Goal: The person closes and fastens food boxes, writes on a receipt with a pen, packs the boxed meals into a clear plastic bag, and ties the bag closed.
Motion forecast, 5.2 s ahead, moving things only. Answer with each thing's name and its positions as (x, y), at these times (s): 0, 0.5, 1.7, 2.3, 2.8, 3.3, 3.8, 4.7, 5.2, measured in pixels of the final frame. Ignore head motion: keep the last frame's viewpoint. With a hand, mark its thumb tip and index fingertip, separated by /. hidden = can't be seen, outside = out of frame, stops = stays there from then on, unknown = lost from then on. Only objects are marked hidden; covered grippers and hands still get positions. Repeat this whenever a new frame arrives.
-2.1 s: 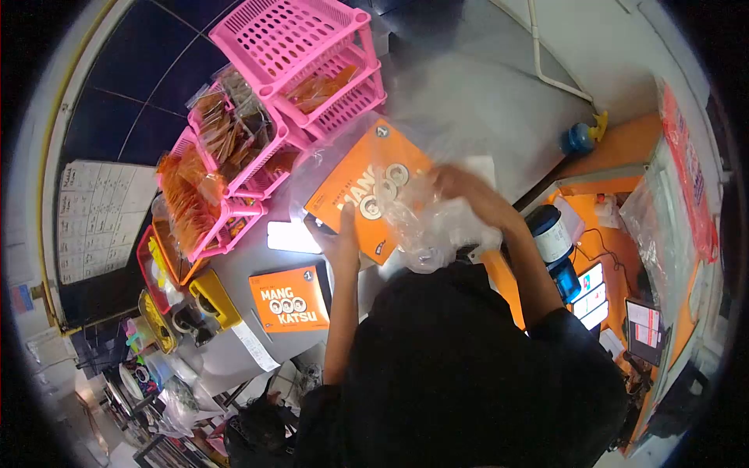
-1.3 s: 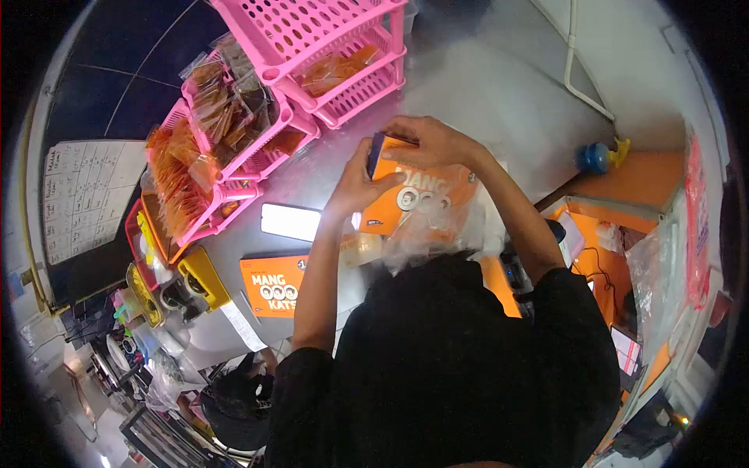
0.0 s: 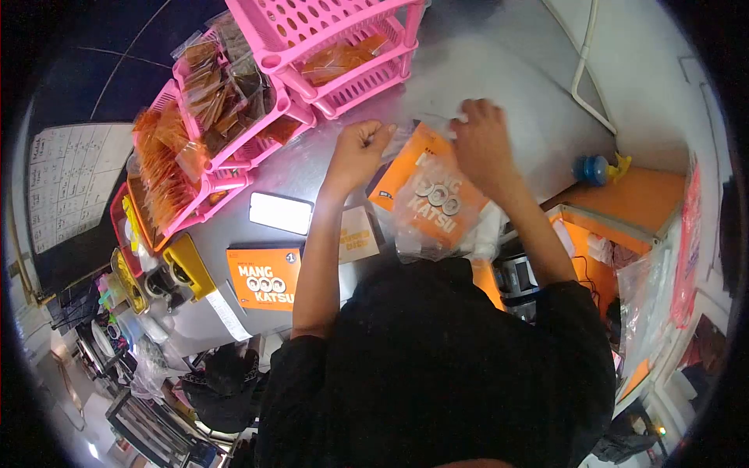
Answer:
orange Mang Katsu food box: (431, 191) (429, 199) (470, 193) (500, 203) (486, 203) (462, 202) (448, 188) (433, 186) (433, 186)
clear plastic carrier bag: (427, 211) (428, 212) (457, 193) (477, 197) (488, 169) (466, 182) (440, 184) (438, 185) (435, 221)
left hand: (391, 128)/(383, 149) (395, 133)/(391, 141) (365, 135)/(359, 145) (475, 186)/(483, 190) (451, 176)/(469, 141) (535, 243)/(543, 234) (433, 202)/(462, 156) (225, 259)/(222, 241) (257, 285)/(253, 274)
right hand: (452, 142)/(456, 126) (413, 172)/(423, 153) (471, 154)/(460, 131) (478, 172)/(477, 151) (511, 196)/(511, 185) (568, 212)/(590, 205) (486, 213)/(493, 208) (644, 193)/(634, 168) (587, 254)/(582, 224)

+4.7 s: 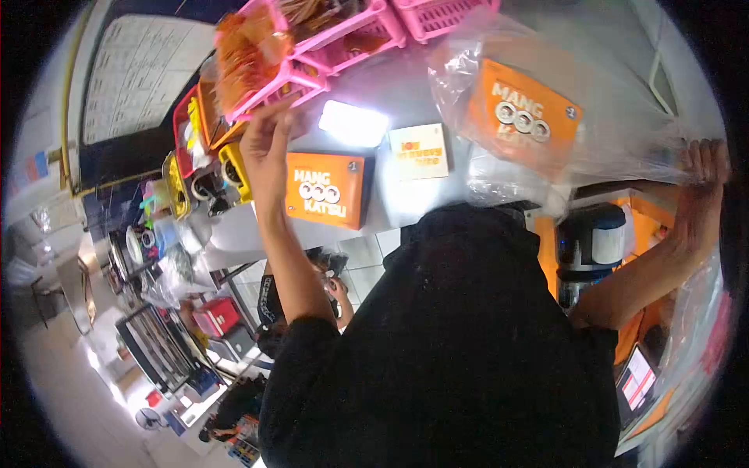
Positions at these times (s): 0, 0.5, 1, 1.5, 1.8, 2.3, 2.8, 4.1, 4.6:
orange Mang Katsu food box: (324, 190) (328, 189) (337, 201) (421, 84) (541, 154) (532, 135) (540, 139) (558, 193) (558, 193)
clear plastic carrier bag: (532, 111) (537, 115) (553, 161) (601, 223) (610, 220) (603, 227) (612, 223) (548, 151) (536, 144)
left hand: (295, 120)/(296, 107) (314, 194)/(312, 184) (306, 207)/(310, 194) (307, 110)/(356, 66) (486, 132)/(485, 85) (507, 110)/(510, 99) (510, 111)/(508, 107) (452, 140)/(454, 125) (462, 125)/(455, 114)

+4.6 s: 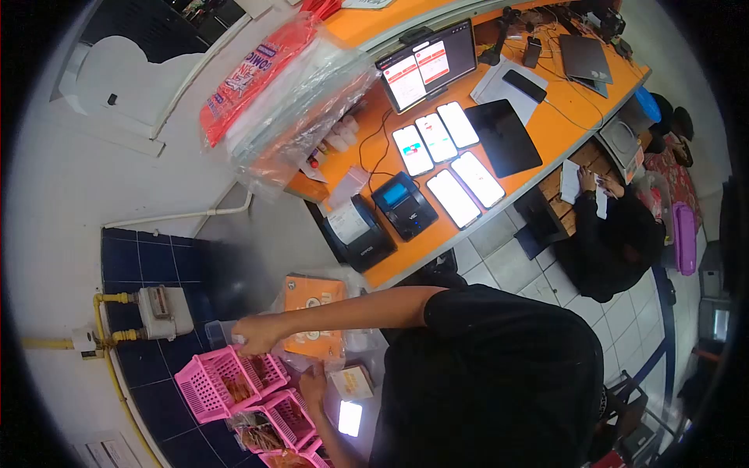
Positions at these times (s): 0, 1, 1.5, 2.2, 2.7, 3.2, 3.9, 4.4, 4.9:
orange Mang Katsu food box: (315, 318) (315, 318) (315, 318) (314, 322) (314, 325) (316, 331) (307, 334) stops
clear plastic carrier bag: (298, 333) (296, 328) (274, 327) (289, 311) (291, 312) (294, 314) (291, 314) (266, 338) (285, 331)
left hand: (317, 365)/(316, 366) (274, 367)/(277, 362) (209, 383)/(196, 385) (312, 296)/(309, 291) (319, 292)/(316, 288) (322, 289)/(320, 286) (326, 292)/(323, 290) (293, 338)/(285, 340) (324, 400)/(300, 402)
right hand: (244, 355)/(249, 350) (236, 336)/(239, 330) (207, 324)/(222, 318) (221, 342)/(229, 332) (219, 343)/(234, 331) (219, 331)/(233, 330) (221, 337)/(234, 328) (218, 323)/(212, 317) (203, 318)/(203, 313)

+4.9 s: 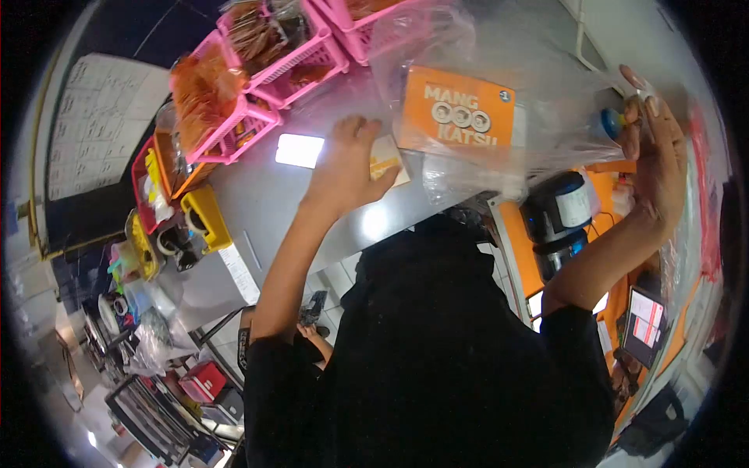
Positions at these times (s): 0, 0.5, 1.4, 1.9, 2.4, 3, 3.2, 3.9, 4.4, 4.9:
small cream food box: (386, 161) (339, 168) (454, 102) (325, 235) stops
clear plastic carrier bag: (480, 99) (448, 84) (464, 101) (412, 96) (323, 237) (331, 228) (317, 216) (272, 235) stops
left hand: (389, 164)/(377, 120) (375, 211)/(421, 137) (462, 147)/(499, 88) (336, 143)/(311, 106) (177, 331)/(146, 325) (177, 332)/(163, 335) (187, 337)/(177, 326) (164, 237)/(161, 236) (146, 216)/(142, 212) (145, 210)/(147, 208)
right hand: (649, 104)/(626, 73) (646, 120)/(625, 94) (642, 144)/(615, 138) (681, 181)/(651, 167) (317, 203)/(324, 145) (261, 312)/(269, 269) (253, 221)/(263, 201) (163, 213)/(165, 205) (149, 208)/(149, 203) (148, 202)/(148, 197)

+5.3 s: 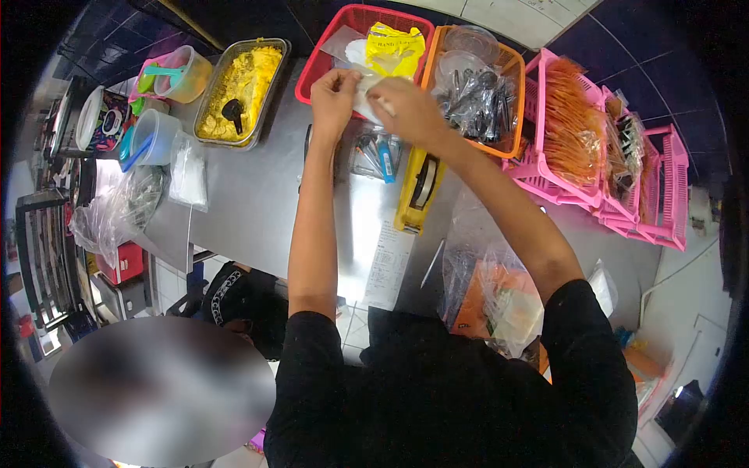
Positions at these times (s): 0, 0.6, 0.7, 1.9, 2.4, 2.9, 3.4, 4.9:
small cream food box: (515, 314) (515, 314) (515, 314) hidden (494, 327) (516, 326) (528, 320) (543, 330)
clear plastic carrier bag: (491, 287) (491, 287) (491, 287) (541, 331) (568, 349) (576, 351) (576, 340) (571, 357)
thin clear plastic glove: (369, 96) (421, 168) (475, 198) hidden hidden hidden hidden hidden
left hand: (357, 75)/(358, 77) (395, 150)/(385, 135) (456, 193)/(454, 161) (578, 345)/(578, 342) (549, 327)/(544, 323) (556, 338)/(548, 327) (559, 341)/(545, 313) (538, 350)/(544, 319)
right hand: (372, 102)/(374, 96) (433, 166)/(419, 155) (475, 186)/(474, 169) (619, 393)/(619, 388) (615, 424)/(616, 412) (623, 414)/(624, 408) (633, 398)/(633, 394) (616, 409)/(616, 407)

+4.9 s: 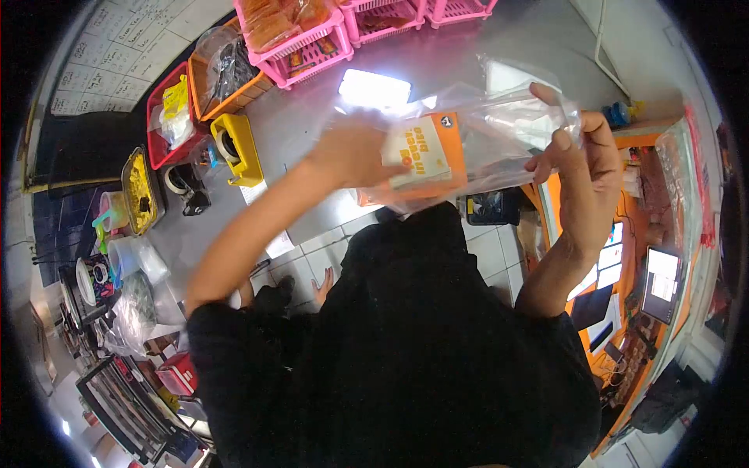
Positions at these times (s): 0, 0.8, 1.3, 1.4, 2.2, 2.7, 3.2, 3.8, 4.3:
orange Mang Katsu food box: hidden hidden hidden hidden hidden (322, 225) (327, 215) (331, 208) (315, 181)
orange Mang Katsu food box: (413, 161) (413, 161) (413, 161) (413, 161) (388, 161) (323, 226) (279, 194) (345, 178) (353, 161)
small cream food box: (415, 152) hidden hidden hidden (417, 165) (383, 202) (306, 181) (363, 174) (362, 158)
clear plastic carrier bag: (462, 146) (431, 133) (422, 145) (423, 142) (431, 148) (361, 207) (302, 178) (351, 157) (363, 143)
left hand: (399, 171)/(373, 139) (449, 153)/(450, 91) (414, 159)/(418, 129) (415, 160)/(412, 126) (346, 177)/(330, 157) (361, 118)/(397, 103) (254, 189)/(278, 159) (257, 194)/(264, 182) (138, 248)/(135, 251)
right hand: (563, 129)/(562, 127) (409, 156)/(421, 120) (434, 180)/(436, 144) (444, 169)/(449, 136) (450, 111)/(436, 134) (446, 101)/(465, 186) (269, 80)/(333, 136) (336, 112)/(354, 134) (363, 108)/(375, 129)

